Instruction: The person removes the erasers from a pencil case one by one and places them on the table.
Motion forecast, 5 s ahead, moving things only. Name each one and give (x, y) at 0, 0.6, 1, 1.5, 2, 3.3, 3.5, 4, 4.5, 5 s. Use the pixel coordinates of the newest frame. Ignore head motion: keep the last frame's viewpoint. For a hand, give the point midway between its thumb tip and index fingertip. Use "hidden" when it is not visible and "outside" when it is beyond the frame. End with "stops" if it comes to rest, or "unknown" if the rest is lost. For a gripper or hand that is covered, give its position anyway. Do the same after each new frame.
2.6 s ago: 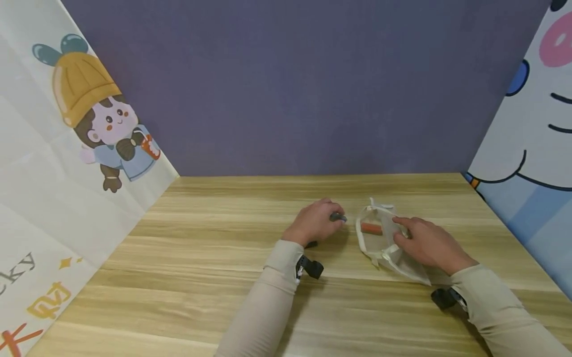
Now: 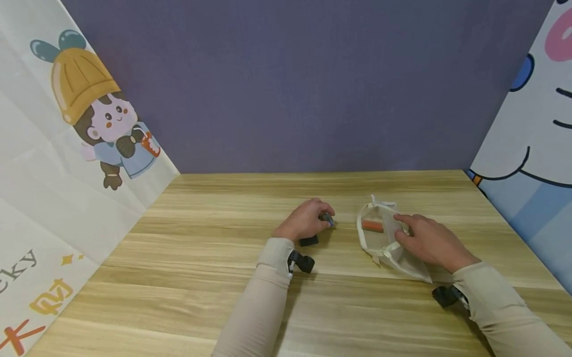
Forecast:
left hand: (336, 221) (334, 221) (334, 220) (335, 220) (339, 218) (361, 225) (367, 228) (370, 229) (372, 230) (373, 232)

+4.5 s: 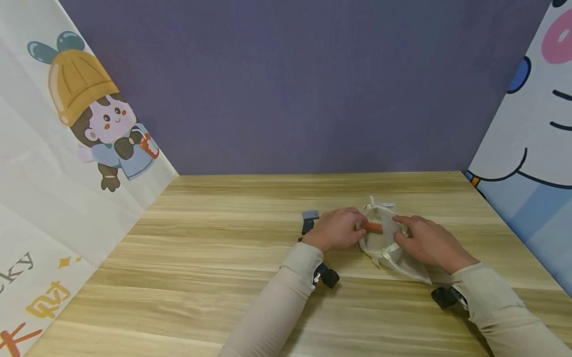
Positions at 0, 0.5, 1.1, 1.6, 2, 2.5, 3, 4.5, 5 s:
orange eraser: (372, 227) (373, 231) (374, 234) (373, 236) (372, 237) (372, 237) (372, 237) (369, 236) (361, 234)
left hand: (371, 232) (372, 234) (375, 235) (377, 238) (378, 237) (380, 237) (381, 241) (378, 240) (369, 238)

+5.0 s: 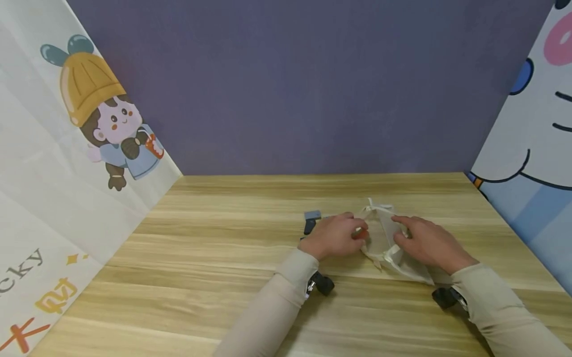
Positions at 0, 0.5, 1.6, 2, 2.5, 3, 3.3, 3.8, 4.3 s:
orange eraser: (363, 234) (352, 234) (334, 237) (322, 236) (318, 237) (317, 238) (318, 239) (324, 243) (326, 243)
left hand: (370, 238) (359, 238) (340, 242) (328, 242) (324, 240) (321, 242) (323, 244) (331, 249) (333, 250)

